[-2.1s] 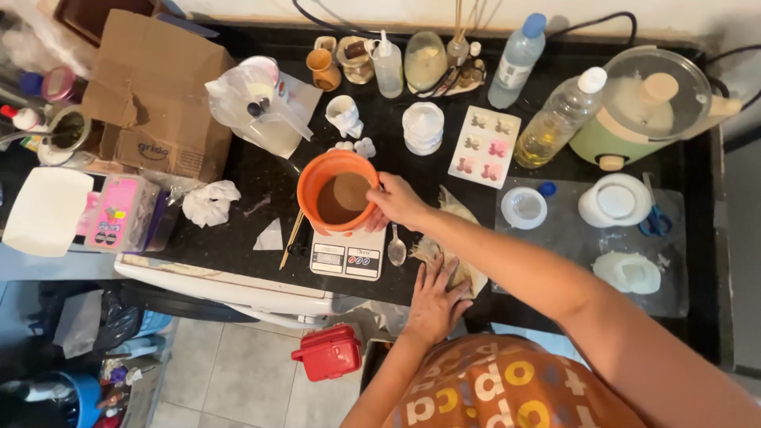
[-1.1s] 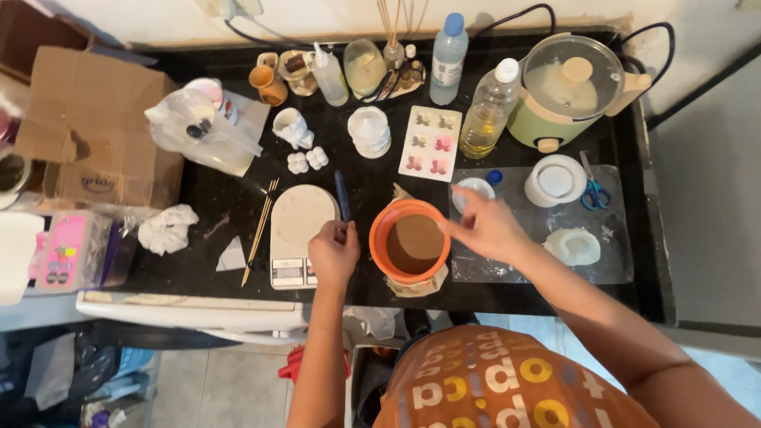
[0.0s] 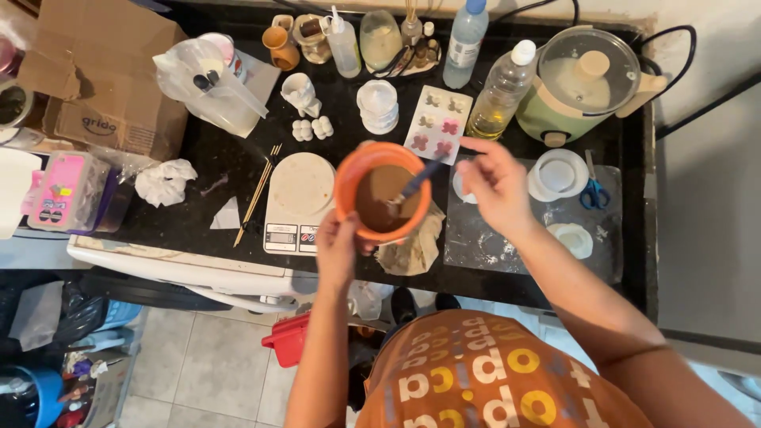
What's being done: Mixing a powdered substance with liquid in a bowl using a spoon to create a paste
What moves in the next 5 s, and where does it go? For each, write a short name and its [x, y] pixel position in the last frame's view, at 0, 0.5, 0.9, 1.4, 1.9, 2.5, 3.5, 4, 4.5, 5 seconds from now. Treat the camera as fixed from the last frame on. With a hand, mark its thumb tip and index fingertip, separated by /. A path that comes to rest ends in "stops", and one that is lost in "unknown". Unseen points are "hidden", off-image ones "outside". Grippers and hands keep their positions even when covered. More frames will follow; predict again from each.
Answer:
orange plastic bowl: [383, 193] [318, 213] [324, 216] [330, 220] [397, 205] stops
blue-handled metal spoon: [413, 187] [413, 187] [413, 187] [413, 187] [413, 187] [390, 201] [411, 206] [420, 214] [415, 209] [424, 214]
stained beige cloth: [411, 241] [403, 224] [408, 228] [394, 223] [307, 232] stops
left hand: [354, 213]/[356, 221] [290, 240]/[296, 247] [296, 243]/[302, 251] [303, 247]/[307, 256] [380, 228]/[379, 238] [369, 230]/[374, 242] [398, 246]/[401, 250] [391, 243]/[395, 249] stops
right hand: [461, 166]/[457, 146] [421, 227]/[425, 225] [449, 251]/[443, 239] [390, 213]/[387, 213] [441, 197]/[449, 175] [394, 207]/[393, 201] [416, 209]/[412, 202] [422, 218]/[416, 217] [414, 215]/[407, 213] [426, 201]/[429, 218]

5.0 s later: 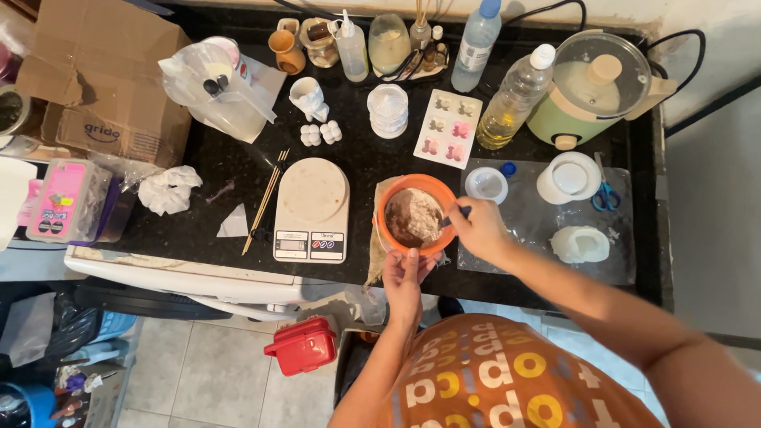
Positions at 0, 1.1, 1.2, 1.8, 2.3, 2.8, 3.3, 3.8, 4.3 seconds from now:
blue-handled metal spoon: [445, 221] [412, 228] [419, 238] [427, 213] [407, 230] [418, 208] [435, 233] [428, 234] [427, 215]
left hand: [412, 249]/[415, 252] [386, 244]/[388, 249] [388, 245]/[390, 248] stops
right hand: [447, 208]/[450, 225] [410, 236]/[405, 231] [418, 246]/[414, 240] [420, 219]/[419, 211] [404, 245]/[399, 239] [414, 215]/[423, 213] [448, 220]/[438, 225] [421, 237]/[419, 235] [420, 221]/[422, 219]

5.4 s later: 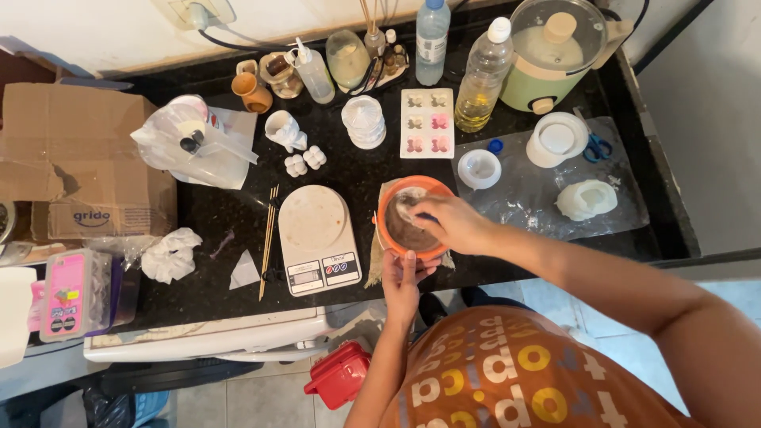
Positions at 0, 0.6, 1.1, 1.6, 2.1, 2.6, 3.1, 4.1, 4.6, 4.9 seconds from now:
blue-handled metal spoon: [420, 215] [428, 211] [429, 214] [425, 233] [433, 211] [431, 209] [422, 220] [427, 230] [438, 228] [408, 206]
right hand: [415, 217]/[411, 215] [425, 222]/[431, 221] [438, 200]/[429, 208] [419, 243]/[421, 245] [427, 215]/[437, 219] [427, 210]/[424, 205] [424, 229]/[426, 228] [425, 234]/[418, 232] [437, 236]/[439, 231] [426, 219]/[429, 214]

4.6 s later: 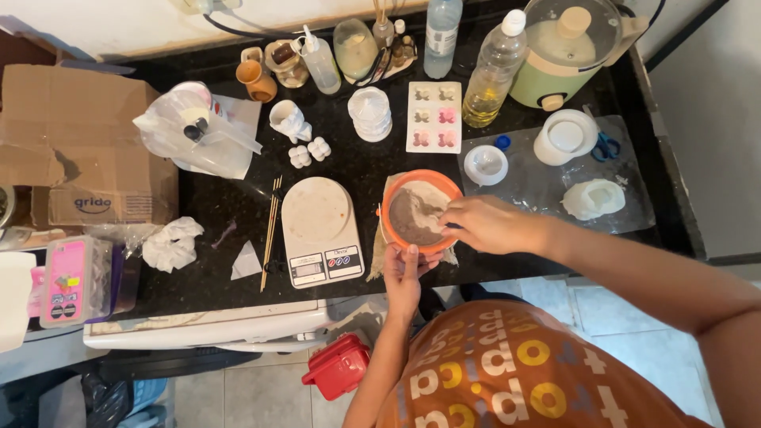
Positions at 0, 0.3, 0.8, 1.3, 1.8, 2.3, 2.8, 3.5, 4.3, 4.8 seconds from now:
orange plastic bowl: [422, 210] [422, 212] [422, 213] [421, 214] [420, 218] [424, 219] [424, 213] [437, 216] [441, 222] [438, 224]
blue-handled metal spoon: [447, 225] [417, 202] [443, 203] [437, 222] [448, 204] [438, 207] [441, 234] [434, 227] [444, 233] [437, 242]
left hand: [411, 246]/[415, 248] [409, 247]/[413, 250] [410, 248]/[414, 251] [408, 248]/[413, 249] [405, 252]/[388, 241] [392, 225]/[388, 207] [393, 195]/[398, 182] [417, 196]/[418, 182] stops
right hand: [445, 233]/[448, 228] [435, 216]/[438, 210] [440, 218]/[447, 212] [431, 231]/[427, 228] [445, 210]/[439, 208] [438, 222]/[428, 220] [445, 251]/[437, 248] [439, 241]/[432, 235] [443, 244]/[437, 239] [443, 257]/[435, 253]

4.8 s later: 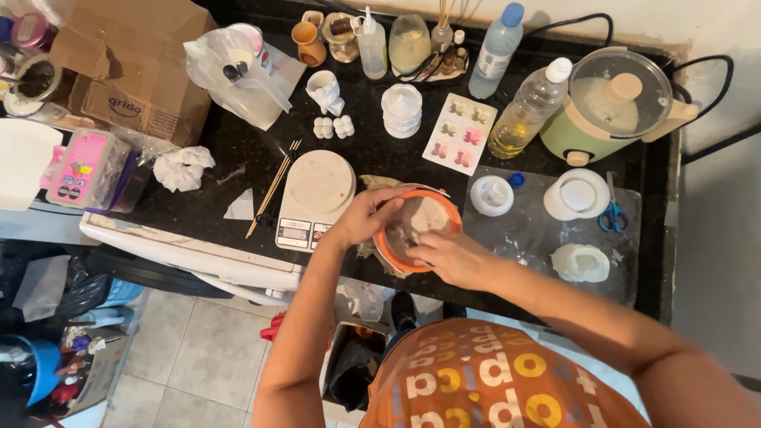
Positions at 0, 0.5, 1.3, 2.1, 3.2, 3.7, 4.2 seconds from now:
orange plastic bowl: [421, 229] [419, 233] [417, 225] [400, 221] [417, 224] stops
blue-handled metal spoon: [415, 246] [417, 252] [447, 233] [431, 217] [443, 223] [438, 219] [438, 235]
left hand: [409, 201]/[418, 187] [406, 204]/[415, 189] [382, 210]/[381, 207] [363, 232]/[356, 218] [398, 233]/[385, 217] stops
right hand: [415, 262]/[410, 255] [421, 272]/[422, 267] [449, 217]/[444, 228] [421, 224]/[416, 218] [437, 219]/[439, 222] [430, 222]/[421, 214] [446, 228]/[434, 230]

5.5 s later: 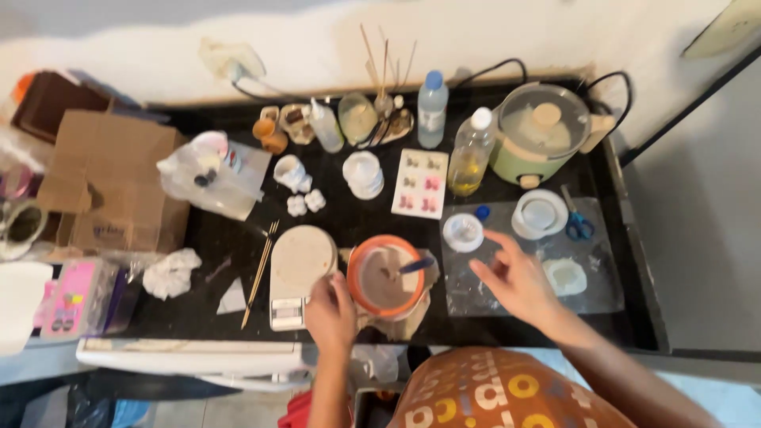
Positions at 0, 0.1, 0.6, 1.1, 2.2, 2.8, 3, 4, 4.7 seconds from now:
bluish plastic water bottle: [432, 113] [432, 113] [432, 110] [468, 182] [452, 291] [451, 292] [450, 293] [443, 289] [382, 184]
blue bottle cap: [434, 80] [434, 80] [432, 80] [463, 129] [320, 274] [265, 335] [274, 335] [289, 321] [347, 223]
left hand: [337, 277]/[341, 285] [357, 224]/[355, 218] [443, 106]/[427, 79] [500, 177]/[450, 141] [333, 276]/[321, 255] [267, 336]/[260, 327] [275, 334]/[269, 325] [292, 324]/[286, 313] [352, 230]/[349, 212]
right hand: [475, 266]/[484, 233] [494, 267]/[501, 237] [561, 271]/[559, 242] [470, 229]/[509, 143] [456, 323]/[441, 267] [464, 324]/[441, 274] [465, 324]/[440, 274] [447, 323]/[432, 266] [363, 213]/[374, 172]

